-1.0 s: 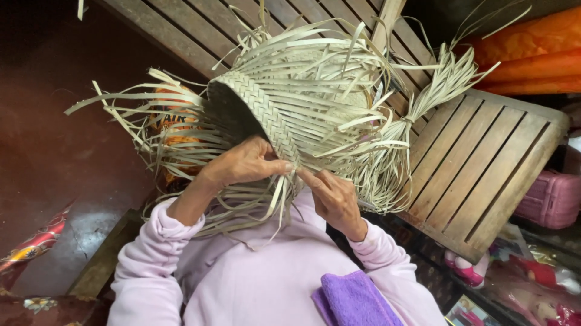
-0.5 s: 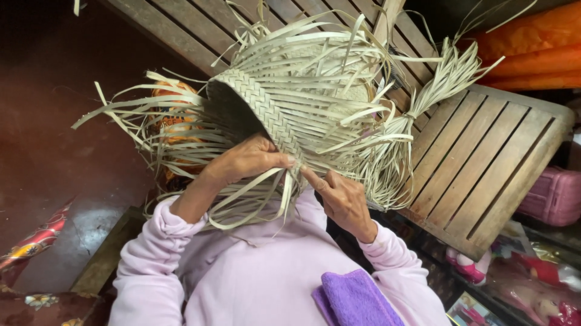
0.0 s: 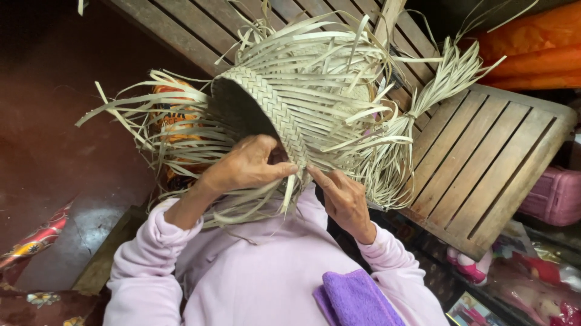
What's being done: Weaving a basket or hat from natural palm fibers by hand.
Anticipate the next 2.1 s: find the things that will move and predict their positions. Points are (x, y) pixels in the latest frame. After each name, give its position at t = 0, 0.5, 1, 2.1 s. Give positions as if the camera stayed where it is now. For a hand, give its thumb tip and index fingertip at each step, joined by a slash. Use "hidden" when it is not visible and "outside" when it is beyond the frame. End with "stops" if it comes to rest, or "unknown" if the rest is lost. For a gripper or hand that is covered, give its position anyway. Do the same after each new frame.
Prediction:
left hand: (295, 167)/(284, 167) (289, 163)/(284, 163) (302, 161)/(291, 168) (294, 150)/(285, 162)
right hand: (329, 183)/(309, 169) (316, 175)/(303, 165) (319, 179)/(303, 167) (357, 189)/(335, 172)

